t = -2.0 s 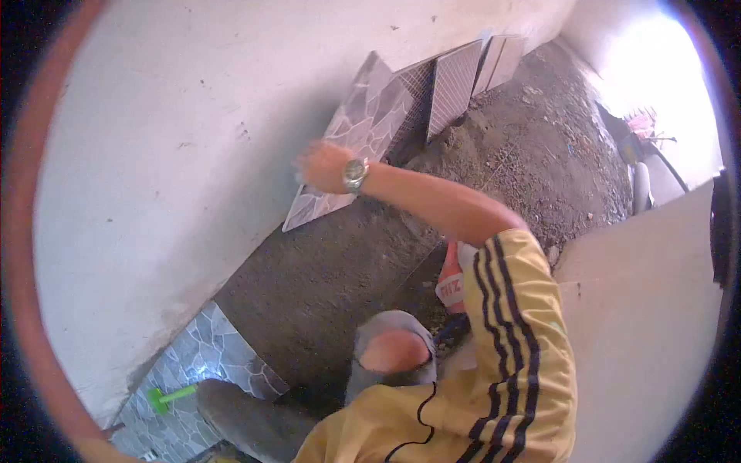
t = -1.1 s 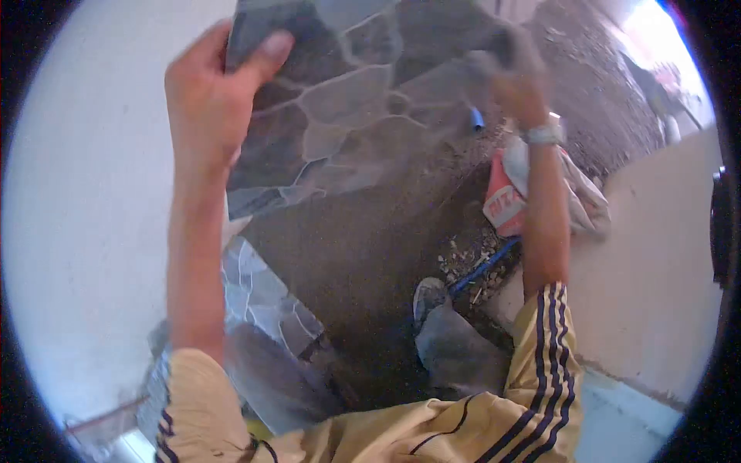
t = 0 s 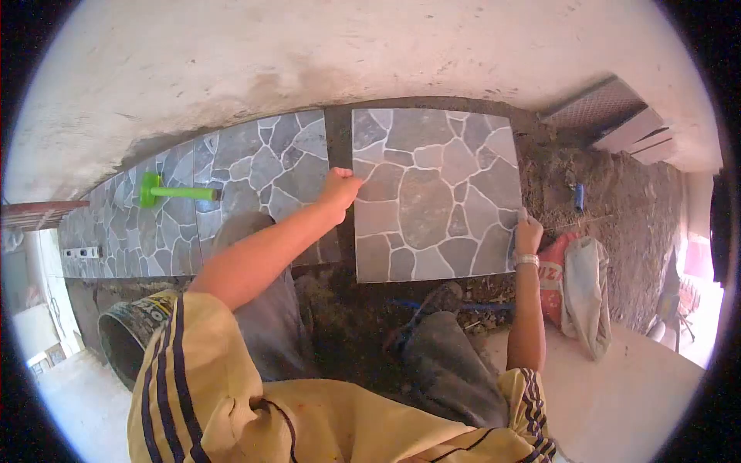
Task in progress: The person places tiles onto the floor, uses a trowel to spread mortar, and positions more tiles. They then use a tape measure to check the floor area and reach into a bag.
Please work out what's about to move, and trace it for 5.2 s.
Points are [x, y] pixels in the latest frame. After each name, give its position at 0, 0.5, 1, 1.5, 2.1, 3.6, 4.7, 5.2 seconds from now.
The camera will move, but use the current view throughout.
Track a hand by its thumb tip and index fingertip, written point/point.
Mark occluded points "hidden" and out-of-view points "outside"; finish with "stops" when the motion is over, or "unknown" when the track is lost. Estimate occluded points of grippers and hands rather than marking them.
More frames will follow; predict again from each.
left hand: [360, 178]/[356, 178] [346, 176]/[343, 184] [346, 180]/[341, 177] [354, 185]/[339, 162] [355, 186]/[344, 163] [360, 200]/[354, 162] [364, 178]/[359, 148] [364, 202]/[372, 159]
right hand: [521, 207]/[520, 223] [514, 188]/[511, 204] [512, 189]/[512, 203] [509, 193]/[509, 203] [503, 202]/[505, 203] [511, 211]/[512, 212] [514, 250]/[515, 247] [499, 248]/[508, 241]

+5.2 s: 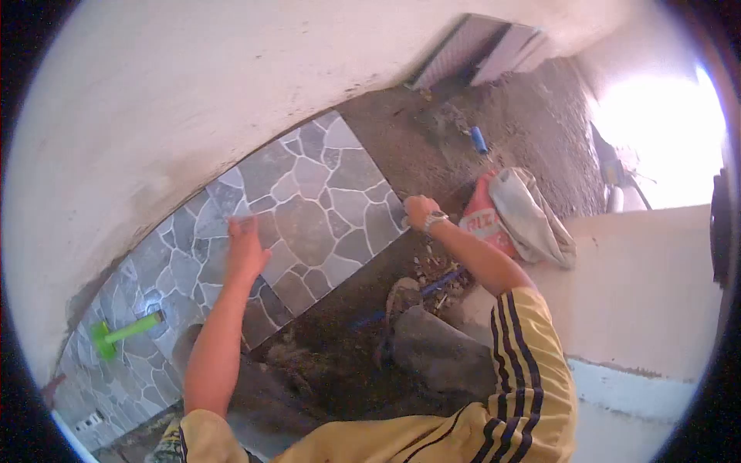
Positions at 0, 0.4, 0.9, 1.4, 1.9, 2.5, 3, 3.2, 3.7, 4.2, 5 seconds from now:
left hand: [265, 254]/[252, 215] [257, 257]/[229, 221] [259, 256]/[231, 222] [255, 251]/[236, 221] [253, 248]/[240, 223] [248, 243]/[237, 234] [259, 257]/[248, 254] [259, 260]/[247, 258] [251, 259]/[248, 257] [248, 253]/[229, 229] [253, 251]/[224, 225]
right hand: [406, 222]/[412, 211] [397, 221]/[401, 207] [397, 219]/[402, 206] [396, 219]/[403, 204] [397, 217]/[404, 203] [400, 211]/[404, 202] [400, 217]/[403, 207] [400, 219]/[403, 209] [396, 218]/[396, 204] [397, 212]/[398, 203] [396, 216]/[400, 196]

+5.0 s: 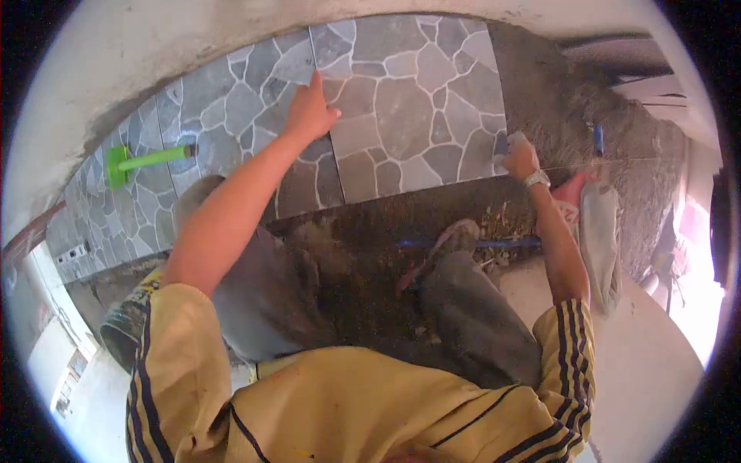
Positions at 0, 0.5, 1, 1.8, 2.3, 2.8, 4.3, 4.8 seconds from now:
gray stone-pattern tile: [413, 104] [416, 102] [427, 103] [488, 117] hidden hidden hidden hidden
left hand: [335, 112]/[314, 72] [342, 117]/[317, 87] [347, 121]/[343, 117] [336, 104]/[345, 111] unknown
right hand: [497, 157]/[510, 140] [501, 150]/[510, 142] [503, 135]/[507, 142] [593, 139]/[585, 148] unknown

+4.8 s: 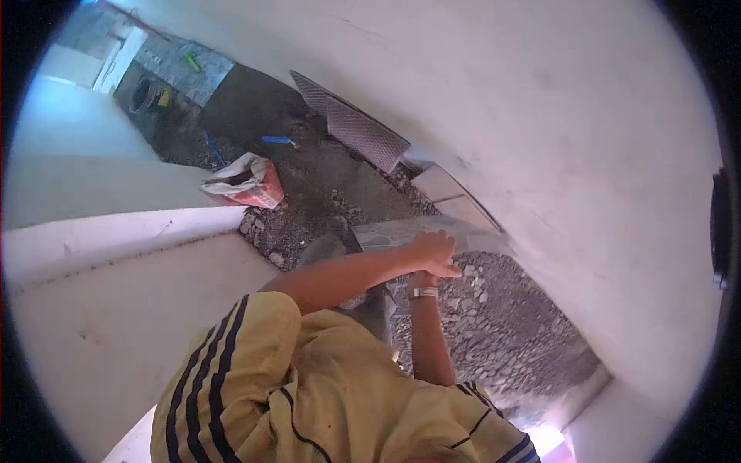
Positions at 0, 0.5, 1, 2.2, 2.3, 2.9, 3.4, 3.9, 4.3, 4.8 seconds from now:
gray stone-pattern tile: [417, 235] [413, 233] [398, 222] [406, 219] [409, 222] [405, 201] [443, 198] stops
bunch of cut tile pieces: [455, 198] [455, 198] [465, 213] [491, 241] [491, 243] [491, 249] [494, 245] [491, 239] stops
left hand: [452, 266]/[446, 246] [414, 234]/[420, 230] [406, 234]/[415, 231] [413, 228]/[420, 226] [415, 226]/[422, 224] [410, 203]/[414, 196] [454, 199]/[462, 194] [460, 198]/[468, 194] [459, 202]/[467, 199] [466, 204]/[473, 202]
right hand: [432, 250]/[426, 244] [453, 276]/[451, 269] [485, 223]/[489, 217] [510, 256]/[510, 255] [510, 255]/[510, 253] [507, 261]/[506, 253] [510, 258]/[510, 251] [510, 253]/[515, 248] [513, 250]/[521, 247] [511, 252]/[519, 254]

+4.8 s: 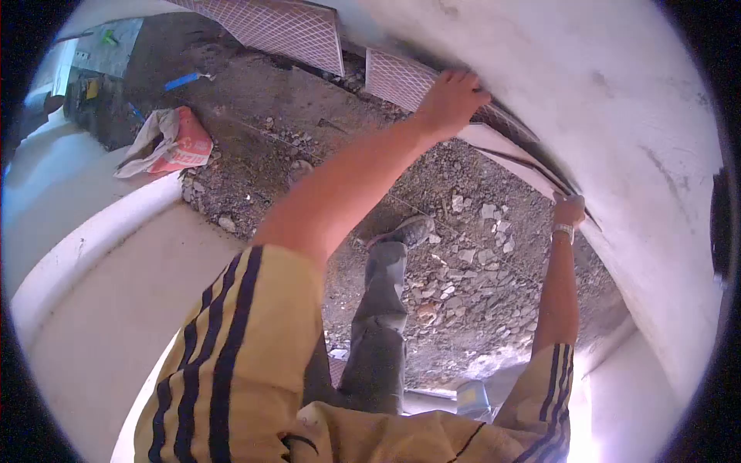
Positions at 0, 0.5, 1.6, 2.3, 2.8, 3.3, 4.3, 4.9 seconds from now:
gray stone-pattern tile: [431, 93] [444, 98] [447, 99] [340, 45] stops
gray stone-pattern tile: [280, 29] [280, 29] [280, 29] [280, 29] [280, 29] [280, 29] [248, 80] [211, 252]
bunch of cut tile pieces: [521, 164] [519, 161] [521, 168] [524, 172] [514, 155] [404, 112] stops
left hand: [468, 104]/[483, 99] [349, 197]/[352, 173] [422, 69]/[435, 61] [353, 217]/[354, 207] [288, 256]/[290, 248] [313, 248]/[316, 237] [230, 87]/[235, 95] [154, 311]/[160, 292]
right hand: [555, 193]/[569, 199] [555, 194]/[567, 183] [558, 196]/[563, 188] [563, 198]/[563, 197] [563, 196]/[563, 193] [404, 130]/[398, 111] [230, 123]/[235, 109] [339, 371]/[343, 356]

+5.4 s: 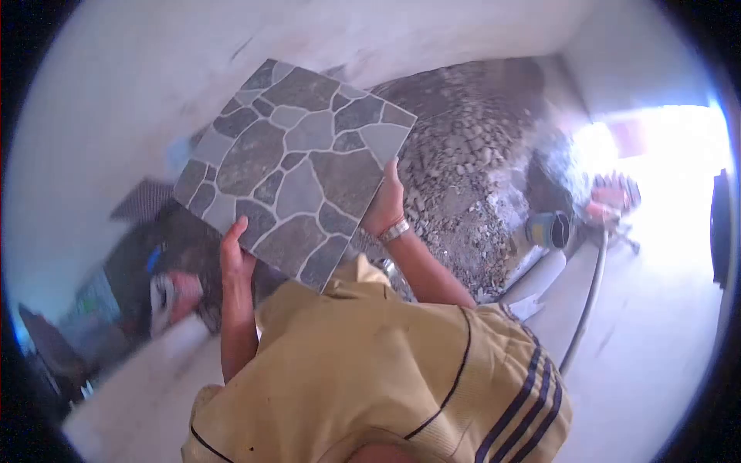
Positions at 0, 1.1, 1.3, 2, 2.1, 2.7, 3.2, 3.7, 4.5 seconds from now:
gray stone-pattern tile: [295, 168] [349, 116] [341, 123] [341, 188] [341, 195] [341, 227] [355, 284] [376, 309] [355, 292]
left hand: [240, 220]/[248, 211] [248, 151]/[264, 144] [281, 191]/[287, 188] [230, 361]/[238, 361] [215, 378]/[223, 377] [179, 363]/[162, 356] [185, 373]/[163, 366] [186, 372]/[164, 363] [242, 329]/[235, 324]
right hand: [393, 156]/[357, 153] [356, 192]/[371, 174] [360, 181]/[367, 168] [358, 201]/[361, 197] [350, 202]/[353, 197] [353, 246]/[356, 236] [370, 313]/[377, 306] [389, 336]/[394, 333] [366, 286]/[371, 280]

